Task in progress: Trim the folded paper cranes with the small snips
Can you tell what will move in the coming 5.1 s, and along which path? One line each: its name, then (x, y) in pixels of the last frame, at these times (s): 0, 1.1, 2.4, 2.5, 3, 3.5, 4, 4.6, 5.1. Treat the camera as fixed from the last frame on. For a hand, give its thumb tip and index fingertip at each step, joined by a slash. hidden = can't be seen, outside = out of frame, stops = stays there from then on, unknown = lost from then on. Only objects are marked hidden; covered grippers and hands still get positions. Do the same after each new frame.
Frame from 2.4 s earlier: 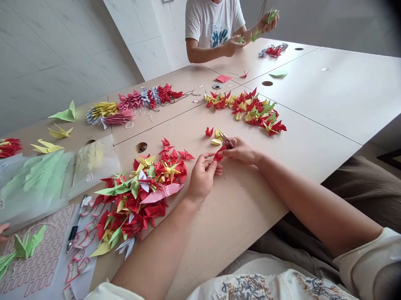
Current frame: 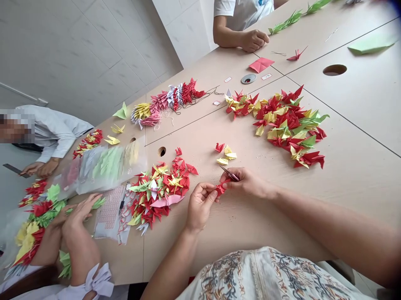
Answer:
small metal snips: (231, 174) (230, 174) (236, 163) (236, 164) (233, 166) (235, 167) (237, 161) (242, 221) (248, 189)
red paper crane: (221, 188) (183, 186) hidden hidden hidden hidden hidden hidden hidden
yellow paper crane: (222, 161) (222, 161) (223, 162) (220, 164) (216, 179) (219, 177) (248, 253) (239, 236) (223, 197)
left hand: (219, 189)/(214, 189) (181, 188)/(177, 191) (229, 162)/(225, 157) (227, 164)/(223, 160) (221, 182)/(216, 168) (226, 182)/(221, 167) (206, 185)/(207, 180) (244, 234)/(246, 221) (223, 194)/(216, 187)
right hand: (218, 186)/(214, 182) (220, 186)/(217, 189) (223, 168)/(217, 168) (223, 168)/(217, 168) (219, 175)/(215, 173) (220, 177)/(215, 173) (211, 178)/(217, 181) (239, 231)/(234, 233) (227, 199)/(225, 191)

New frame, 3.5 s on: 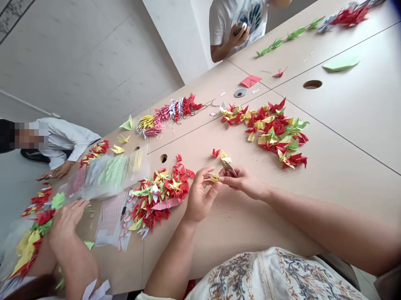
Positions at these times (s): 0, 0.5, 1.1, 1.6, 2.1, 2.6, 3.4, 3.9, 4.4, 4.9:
small metal snips: (229, 169) (224, 159) (237, 220) (238, 185) (227, 187) (229, 192) (228, 190) (226, 190) (228, 194) (225, 190)
yellow paper crane: (214, 178) (233, 234) (234, 233) (215, 191) (212, 197) (213, 197) (217, 199) (217, 200) (218, 202) (215, 201)
left hand: (220, 181)/(215, 168) (199, 180)/(201, 177) (239, 232)/(241, 220) (217, 191)/(212, 186) (214, 196)/(208, 191) (214, 197)/(209, 194) (217, 206)/(216, 197) (220, 202)/(216, 199) (220, 203)/(213, 206) (215, 199)/(210, 196)
right hand: (215, 178)/(212, 176) (203, 172)/(210, 177) (235, 230)/(231, 232) (219, 195)/(219, 189) (217, 194)/(219, 198) (221, 198)/(218, 201) (217, 201)/(224, 206) (213, 204)/(224, 207) (214, 208)/(228, 207) (213, 203)/(227, 206)

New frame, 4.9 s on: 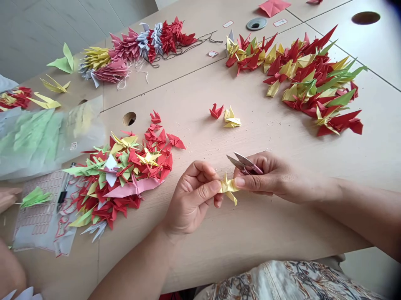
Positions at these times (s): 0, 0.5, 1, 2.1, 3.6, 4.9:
small metal snips: (246, 165) (249, 161) (251, 156) (246, 165) (247, 173) (251, 176)
yellow paper crane: (228, 187) (228, 181) (226, 169) (222, 175) (226, 180) (231, 187)
left hand: (225, 182)/(212, 177) (222, 177)/(212, 175) (224, 182)/(223, 164) (226, 180)/(220, 172) (224, 180)/(221, 182) (228, 190)/(230, 185)
right hand: (227, 190)/(244, 192) (231, 181)/(241, 190) (228, 176)/(236, 183) (227, 181)/(228, 191) (233, 179)/(233, 183) (239, 183)/(238, 187)

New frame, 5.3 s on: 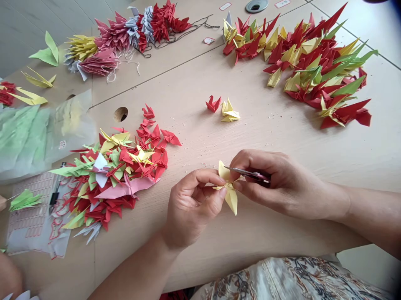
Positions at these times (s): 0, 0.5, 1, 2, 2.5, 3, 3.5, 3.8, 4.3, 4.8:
small metal snips: (249, 175) (247, 177) (243, 186) (246, 177) (257, 163) (236, 184) (229, 176) (234, 182) (233, 173) (232, 177)
yellow paper crane: (228, 187) (227, 188) (230, 186) (225, 178) (220, 178) (210, 171) (214, 168) (215, 169) (215, 173) (220, 174)
left hand: (228, 187)/(227, 187) (229, 188)/(231, 189) (229, 194)/(231, 187) (226, 186)/(221, 178) (219, 182)/(209, 178) (212, 178)/(201, 167) (213, 175)/(207, 168) (215, 172)/(206, 164) (221, 177)/(208, 170) (219, 179)/(212, 169)
right hand: (239, 183)/(235, 188) (231, 190)/(236, 190) (238, 184)/(231, 188) (239, 185)/(231, 185) (234, 178)/(240, 181) (232, 196)/(231, 198) (234, 180)/(241, 190) (238, 186)/(241, 192) (238, 179)/(240, 183) (239, 180)/(232, 176)

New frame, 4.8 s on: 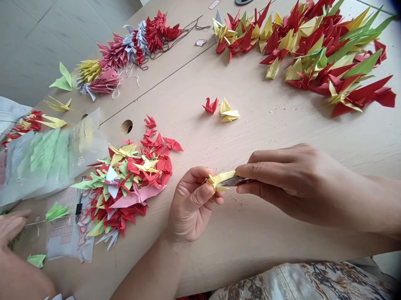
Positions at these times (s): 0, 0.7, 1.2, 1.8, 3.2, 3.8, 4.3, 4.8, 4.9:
small metal snips: (233, 181) (233, 182) (231, 185) (233, 182) (234, 185) (232, 181) (230, 144) (232, 151) (233, 153)
yellow paper crane: (219, 180) (219, 180) (219, 184) (217, 185) (219, 189) (217, 185) (222, 178) (237, 180) (235, 177)
left hand: (218, 186)/(211, 175) (221, 185)/(212, 178) (220, 188)/(211, 181) (216, 185)/(210, 180) (216, 187)/(213, 183) (216, 186)/(211, 181) (221, 185)/(210, 176) (241, 190)/(226, 176) (238, 184)/(224, 173)
right hand: (240, 184)/(234, 179) (237, 185)/(234, 185) (236, 192)/(231, 192) (236, 188)/(229, 185) (238, 189)/(233, 184) (237, 187)/(232, 181) (227, 151)/(229, 161) (220, 162)/(223, 164) (220, 168)/(219, 162)

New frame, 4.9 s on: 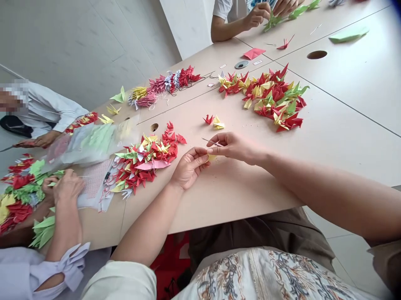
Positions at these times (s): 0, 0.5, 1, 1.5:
small metal snips: (213, 142) (212, 144) (214, 143) (222, 146)
left hand: (211, 156)/(206, 153) (201, 148)/(204, 145) (209, 152)/(205, 150) (212, 157)/(208, 156)
right hand: (204, 148)/(205, 149) (204, 151)/(204, 146) (207, 155)/(206, 150) (214, 153)/(227, 159)

